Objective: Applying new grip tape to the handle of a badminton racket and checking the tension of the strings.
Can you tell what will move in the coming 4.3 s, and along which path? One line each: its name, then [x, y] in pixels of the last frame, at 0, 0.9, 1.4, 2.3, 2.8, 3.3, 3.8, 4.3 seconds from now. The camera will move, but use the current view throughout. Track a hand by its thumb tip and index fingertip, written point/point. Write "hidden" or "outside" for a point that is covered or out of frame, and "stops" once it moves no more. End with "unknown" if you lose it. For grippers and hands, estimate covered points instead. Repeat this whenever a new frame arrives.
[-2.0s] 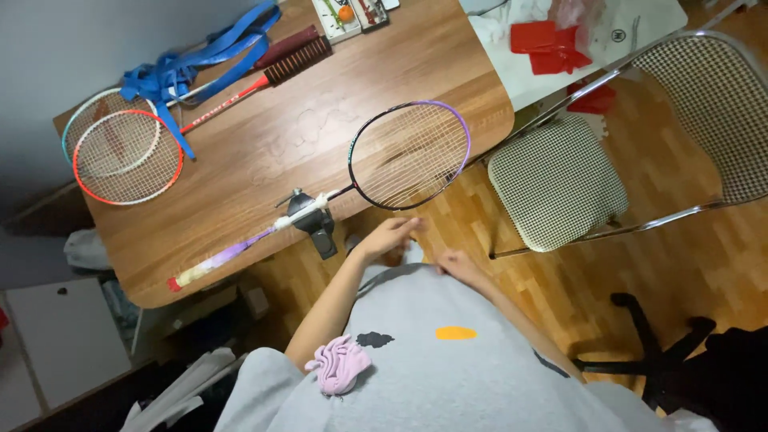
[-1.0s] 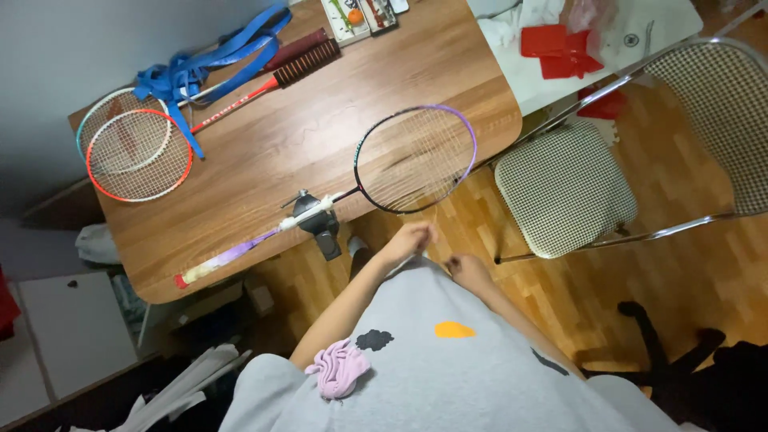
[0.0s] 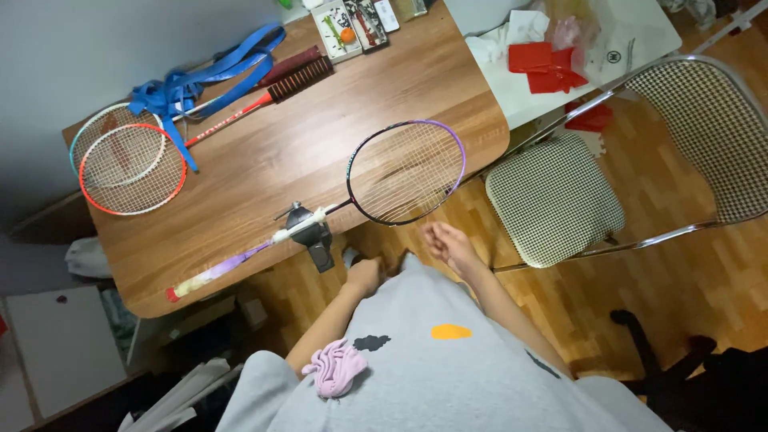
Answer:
thin pale yellow racket string: [402, 252] [443, 248] [448, 247] [384, 147] [379, 144] [343, 148] [317, 173] [290, 168]
left hand: [389, 271]/[385, 269] [360, 245]/[360, 240] [399, 234]/[398, 236] [384, 140]/[385, 142] [381, 130]/[385, 143] [323, 123]/[336, 117] [312, 165]/[325, 153] [266, 150]/[259, 136]
right hand: [436, 232]/[428, 232] [537, 229]/[537, 244] [464, 205]/[470, 198] [381, 149]/[387, 150] [373, 150]/[381, 147] [363, 145]/[362, 136] [307, 189]/[305, 188] [322, 177]/[321, 178]

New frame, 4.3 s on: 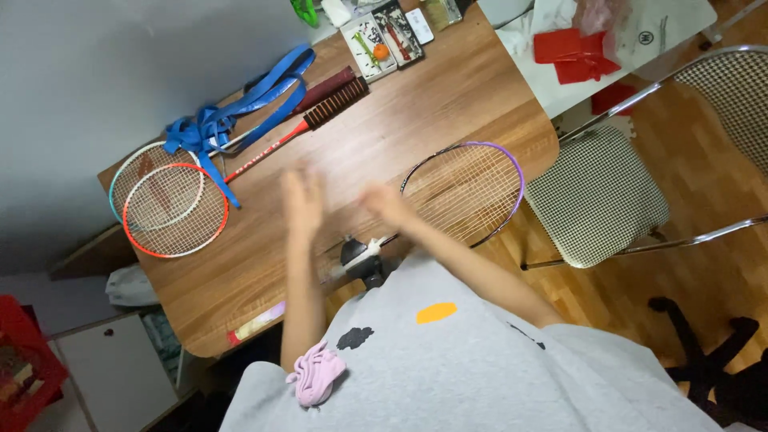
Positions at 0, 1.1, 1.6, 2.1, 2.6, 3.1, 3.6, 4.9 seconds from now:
thin pale yellow racket string: [338, 192] [318, 170] [352, 195] [331, 177] [343, 172] [347, 173] [452, 232] [486, 250]
left hand: [317, 178]/[309, 164] [236, 175]/[232, 178] [368, 206]/[373, 207] [277, 183]/[276, 187] [300, 162]/[305, 161] [333, 184]/[332, 185] [442, 240]/[443, 240] [480, 244]/[475, 233]
right hand: [369, 197]/[367, 197] [403, 163]/[397, 155] [345, 260]/[339, 252] [379, 195]/[366, 187] [431, 187]/[432, 168] [477, 224]/[471, 221] [484, 214]/[478, 217] [493, 255]/[493, 257]

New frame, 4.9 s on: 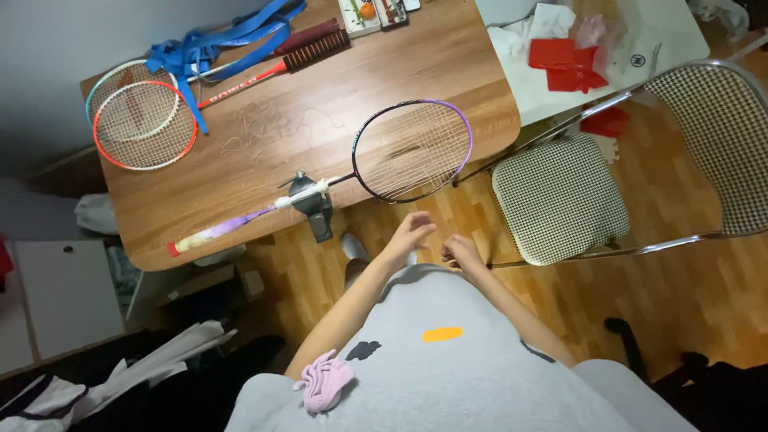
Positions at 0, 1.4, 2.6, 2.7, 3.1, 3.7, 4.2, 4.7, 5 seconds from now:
thin pale yellow racket string: [439, 234] [440, 215] [291, 257] [290, 258] [404, 247] [360, 255] [469, 254] [401, 245] [437, 249]
left hand: [431, 225]/[431, 215] [434, 201]/[438, 195] [220, 297]/[213, 296] [222, 297]/[214, 295] [384, 249]/[385, 243] [257, 275]/[265, 277] [441, 223]/[445, 215] [366, 267]/[365, 272] [350, 246]/[349, 247]
right hand: [447, 242]/[446, 244] [441, 226]/[439, 227] [400, 222]/[376, 229] [401, 214]/[377, 221] [387, 280]/[384, 287] [478, 212]/[476, 226] [494, 291]/[503, 292] [459, 210]/[442, 213] [553, 238]/[555, 252]

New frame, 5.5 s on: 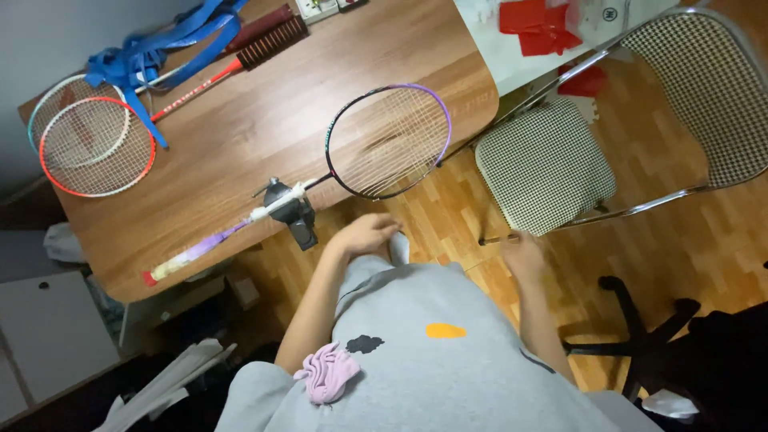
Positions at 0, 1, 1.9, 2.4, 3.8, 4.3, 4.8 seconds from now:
thin pale yellow racket string: [456, 246] [360, 109] [341, 104] [283, 122] [264, 115] [279, 141] [258, 130]
left hand: [395, 227]/[397, 220] [346, 106]/[347, 105] [330, 79]/[321, 88] [268, 105]/[275, 111] [215, 125]/[222, 120] [304, 179]/[316, 169] [131, 113]/[132, 112]
right hand: [504, 236]/[516, 228] [366, 108]/[371, 109] [359, 99]/[352, 97] [294, 136]/[283, 128] [314, 128]/[307, 121] [287, 211]/[284, 213] [319, 134]/[313, 128]

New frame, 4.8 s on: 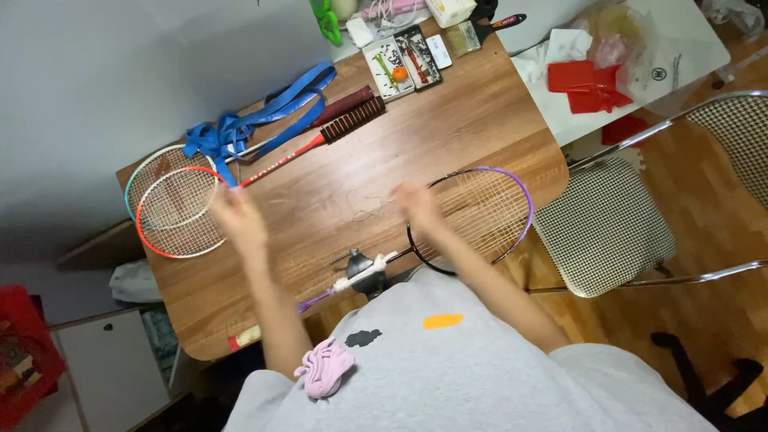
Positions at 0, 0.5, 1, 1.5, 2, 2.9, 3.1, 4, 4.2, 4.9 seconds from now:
thin pale yellow racket string: [348, 202] [348, 194] [345, 197] [347, 186] [352, 181] [488, 251] [508, 253] [469, 288] [481, 302] [521, 307]
left hand: [243, 192]/[242, 189] [284, 195]/[288, 190] [251, 190]/[267, 188] [303, 209]/[299, 199] [337, 231]/[334, 223] [457, 275]/[457, 268] [493, 277]/[487, 263] [442, 345]/[447, 347] [460, 354]/[464, 358] [481, 308]/[485, 290]
right hand: [401, 202]/[395, 196] [400, 192]/[395, 183] [413, 169]/[411, 150] [524, 221]/[537, 209] [501, 238]/[498, 238] [526, 240]/[524, 248] [549, 262]/[546, 277] [528, 272]/[516, 274] [506, 280]/[496, 276] [552, 324]/[558, 324]

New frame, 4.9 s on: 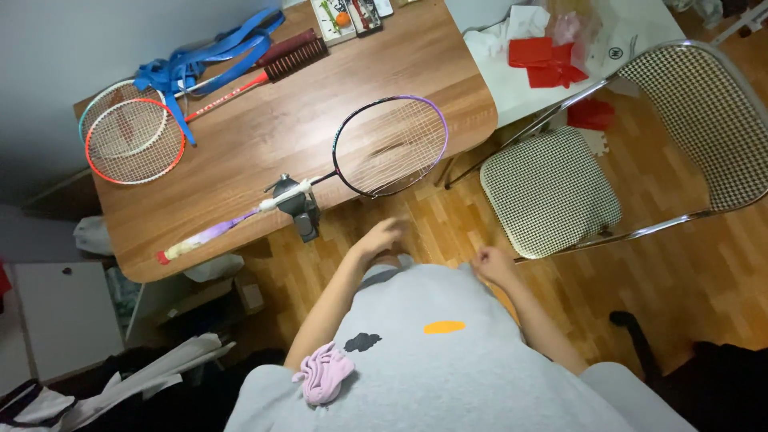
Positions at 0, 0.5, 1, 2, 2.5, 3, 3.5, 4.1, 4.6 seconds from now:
thin pale yellow racket string: [442, 240] [397, 218] [430, 229] [450, 227] [417, 215] [416, 219] [486, 189] [411, 100] [375, 78]
left hand: [400, 235]/[408, 220] [383, 239]/[387, 241] [383, 225]/[381, 217] [399, 221]/[404, 214] [407, 227]/[406, 237] [355, 217]/[358, 224] [430, 182]/[432, 164] [349, 96]/[359, 86] [374, 74]/[376, 76]
right hand: [472, 260]/[479, 261] [418, 198]/[415, 197] [467, 235]/[479, 238] [493, 235]/[495, 236] [436, 204]/[430, 201] [516, 195]/[523, 212] [613, 252]/[601, 245] [432, 117]/[442, 111] [369, 76]/[374, 79]

